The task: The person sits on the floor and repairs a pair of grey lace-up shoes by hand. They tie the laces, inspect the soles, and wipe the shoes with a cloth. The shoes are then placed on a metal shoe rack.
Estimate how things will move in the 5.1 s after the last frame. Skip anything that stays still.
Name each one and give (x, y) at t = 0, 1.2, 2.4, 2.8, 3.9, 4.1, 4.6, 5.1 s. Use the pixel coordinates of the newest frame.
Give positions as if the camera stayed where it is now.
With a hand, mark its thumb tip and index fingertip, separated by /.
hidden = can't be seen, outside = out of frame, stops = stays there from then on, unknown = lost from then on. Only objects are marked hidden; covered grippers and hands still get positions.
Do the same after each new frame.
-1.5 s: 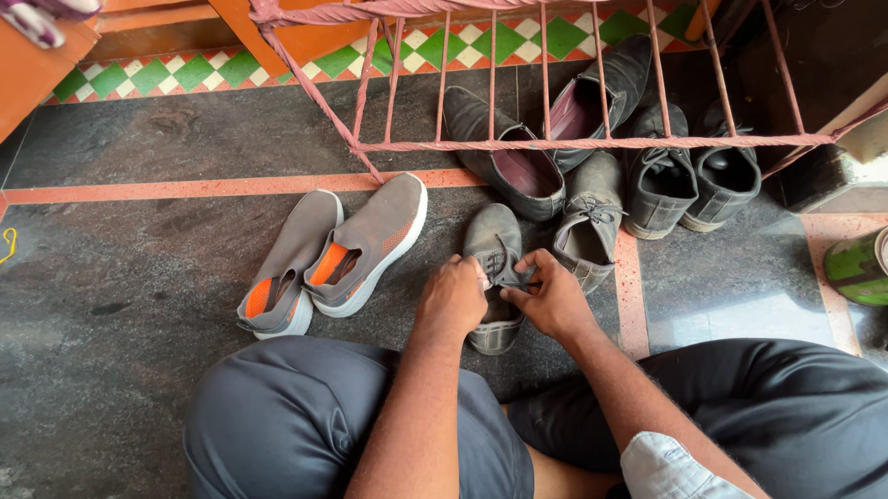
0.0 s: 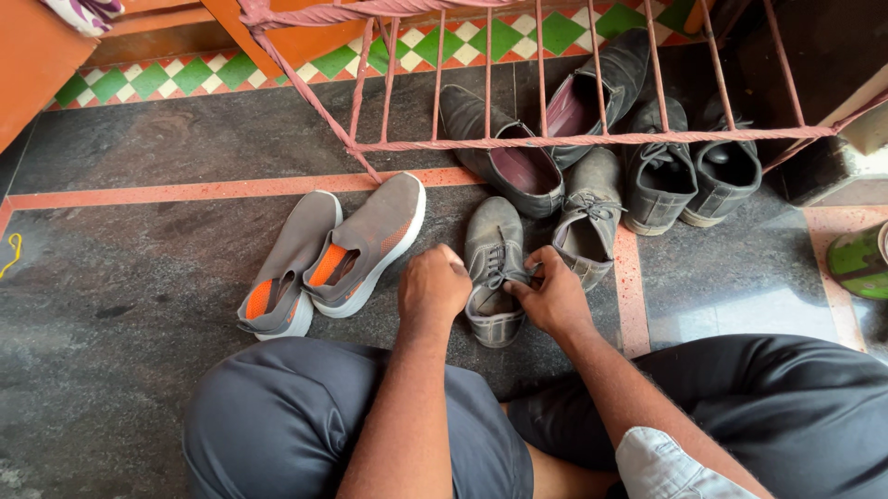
left hand: (456, 268)/(458, 267) (480, 280)/(472, 277) (470, 275)/(453, 263) (475, 274)/(467, 277) (480, 284)/(466, 285) (476, 287)/(459, 282) (456, 274)/(444, 255) (492, 301)/(434, 263)
right hand: (505, 287)/(532, 268) (502, 283)/(530, 267) (517, 289)/(520, 249) (514, 292)/(519, 250) (515, 293)/(523, 251) (516, 292)/(524, 252) (518, 293)/(531, 251) (506, 290)/(525, 268)

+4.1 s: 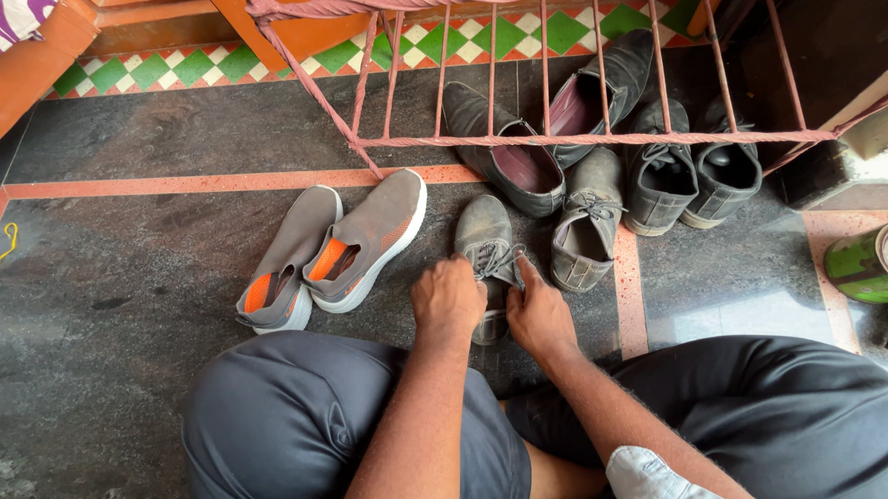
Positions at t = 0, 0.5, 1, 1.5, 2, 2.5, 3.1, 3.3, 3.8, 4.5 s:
grey lace-up shoe: (487, 266) (483, 273) (483, 268) (494, 262) (497, 266) (502, 266) (520, 259) (523, 261) (567, 277) (582, 268)
grey lace-up shoe: (587, 219) (587, 219) (587, 219) (587, 219) (589, 214) (579, 267) (583, 259) (585, 261) (633, 270) (643, 253)
left hand: (476, 286)/(459, 281) (457, 273)/(444, 254) (492, 301)/(435, 261) (489, 269)/(460, 267) (477, 310)/(469, 300) (488, 309)/(467, 298) (515, 324)/(491, 302) (521, 326)/(507, 319) (535, 337)/(540, 327) (568, 322)/(552, 308)
right hand: (516, 293)/(524, 253) (518, 293)/(531, 252) (505, 290)/(525, 268) (502, 317)/(529, 270) (573, 276)/(584, 245) (574, 333)/(563, 321) (559, 326)/(566, 309) (548, 317)/(572, 306) (590, 315)/(609, 320) (627, 297)/(634, 296)

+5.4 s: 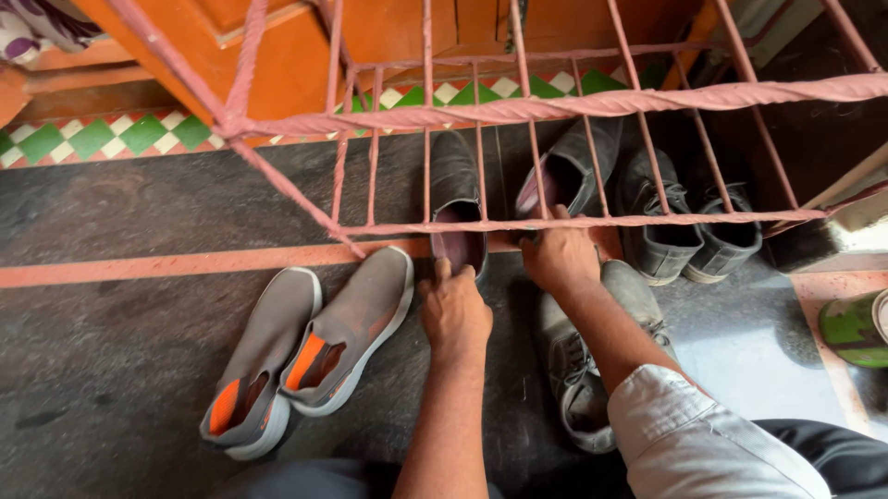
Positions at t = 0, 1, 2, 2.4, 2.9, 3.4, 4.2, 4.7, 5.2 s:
grey lace-up shoe: (574, 371) (581, 350) (541, 273) (550, 229) (573, 193) stops
grey lace-up shoe: (635, 316) (633, 317) (583, 238) (601, 210) (607, 178) stops
black leather loafer: (455, 205) (414, 275) (414, 275) (414, 275) (414, 275) (429, 300) (482, 372) stops
black leather loafer: (572, 169) (476, 262) (476, 262) (476, 262) (476, 262) (502, 307) (561, 364) (567, 263) (544, 186)
left hand: (469, 302)/(470, 279) (573, 390)/(535, 376) (556, 356)/(525, 298) (556, 341)/(538, 275) (520, 319)/(518, 293) (482, 337)/(458, 328) (556, 385)/(536, 398) (546, 341)/(524, 326) (520, 258)/(490, 226)
right hand: (521, 245)/(532, 219) (622, 398)/(650, 362) (574, 324)/(559, 283) (590, 287)/(575, 240) (544, 305)/(529, 273) (533, 344)/(556, 325) (639, 376)/(629, 356) (619, 330)/(635, 250) (618, 247)/(631, 161)

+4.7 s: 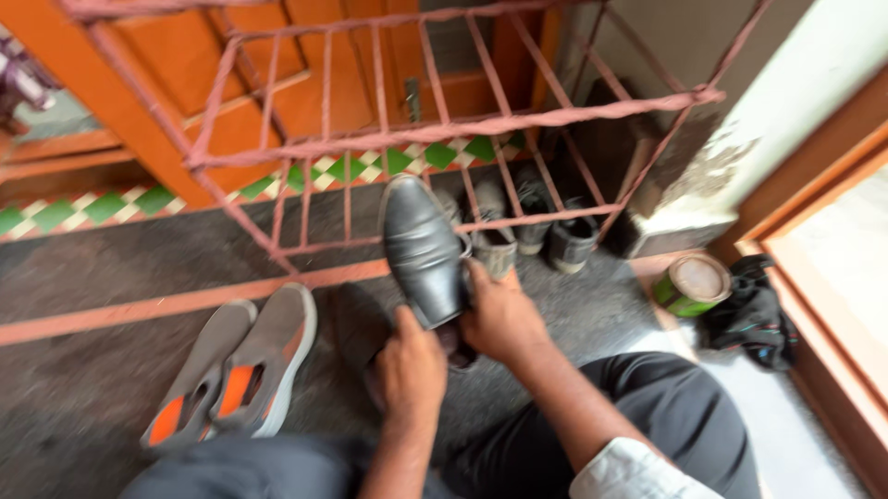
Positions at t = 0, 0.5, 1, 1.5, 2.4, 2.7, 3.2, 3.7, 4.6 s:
black leather loafer: (426, 263) (402, 212) (421, 244) (431, 263) (431, 237) (454, 291) (439, 238) (434, 238) (429, 238)
left hand: (425, 329)/(411, 320) (399, 267)/(377, 247) (406, 259)/(391, 239) (407, 258)/(394, 227) (408, 274)/(401, 277) (413, 256)/(395, 233) (406, 264)/(400, 262) (408, 270)/(397, 264) (423, 312)/(422, 309)
right hand: (470, 309)/(471, 251) (454, 248)/(451, 192) (444, 238)/(457, 190) (450, 247)/(455, 204) (458, 256)/(472, 221) (468, 238)/(464, 223) (462, 259)/(468, 265) (464, 261)/(474, 248) (471, 285)/(487, 290)

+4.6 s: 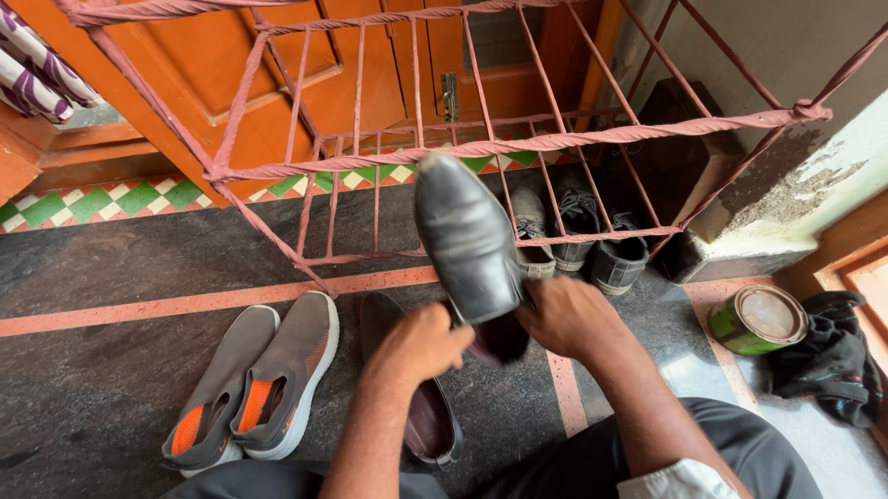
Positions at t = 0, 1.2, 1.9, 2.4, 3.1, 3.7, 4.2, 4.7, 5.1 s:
black leather loafer: (470, 254) (476, 383) (485, 342) stops
black sock with coloured stripes: (820, 352) (820, 352) (820, 352) (820, 352) (767, 295) (633, 275) (514, 300) (511, 359) (553, 317)
left hand: (462, 335)/(460, 329) (465, 365)/(463, 342) (625, 346)/(633, 321) (871, 373)/(882, 354) outside (728, 263)/(738, 280) (512, 287)/(520, 292) (521, 310)/(514, 285) (524, 348)/(525, 335)
right hand: (516, 308)/(532, 312) (522, 386)/(523, 398) (635, 347)/(634, 322) (867, 370)/outside outside (772, 316)/(769, 298) (579, 318)/(550, 303) (511, 335)/(509, 321) (624, 290)/(610, 286)

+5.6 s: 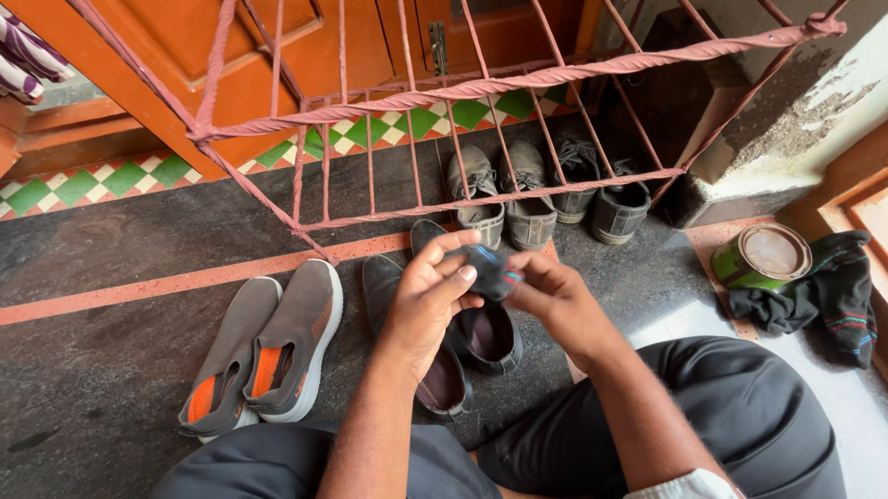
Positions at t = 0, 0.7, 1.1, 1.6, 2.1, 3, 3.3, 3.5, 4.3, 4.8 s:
black leather loafer: (473, 305) (473, 305) (473, 305) (473, 305) (458, 282) (455, 279) (452, 277) (455, 274) (489, 274) (489, 274)
black sock with coloured stripes: (488, 272) (506, 268) (486, 287) (482, 298) (477, 290) hidden hidden hidden hidden hidden
left hand: (470, 268)/(477, 239) (501, 292)/(496, 277) (469, 294)/(460, 302) (469, 308)/(462, 298) (453, 302)/(449, 271) (447, 299)/(459, 275) (445, 296)/(456, 273) (445, 298)/(451, 273) (622, 300)/(629, 273) (654, 284)/(671, 257)
right hand: (501, 283)/(494, 269) (531, 256)/(527, 243) (499, 318)/(506, 275) (486, 312)/(496, 281) (491, 315)/(479, 289) (458, 320)/(459, 294) (465, 333)/(457, 292) (454, 328)/(456, 299) (649, 306)/(642, 269) (706, 273)/(732, 244)

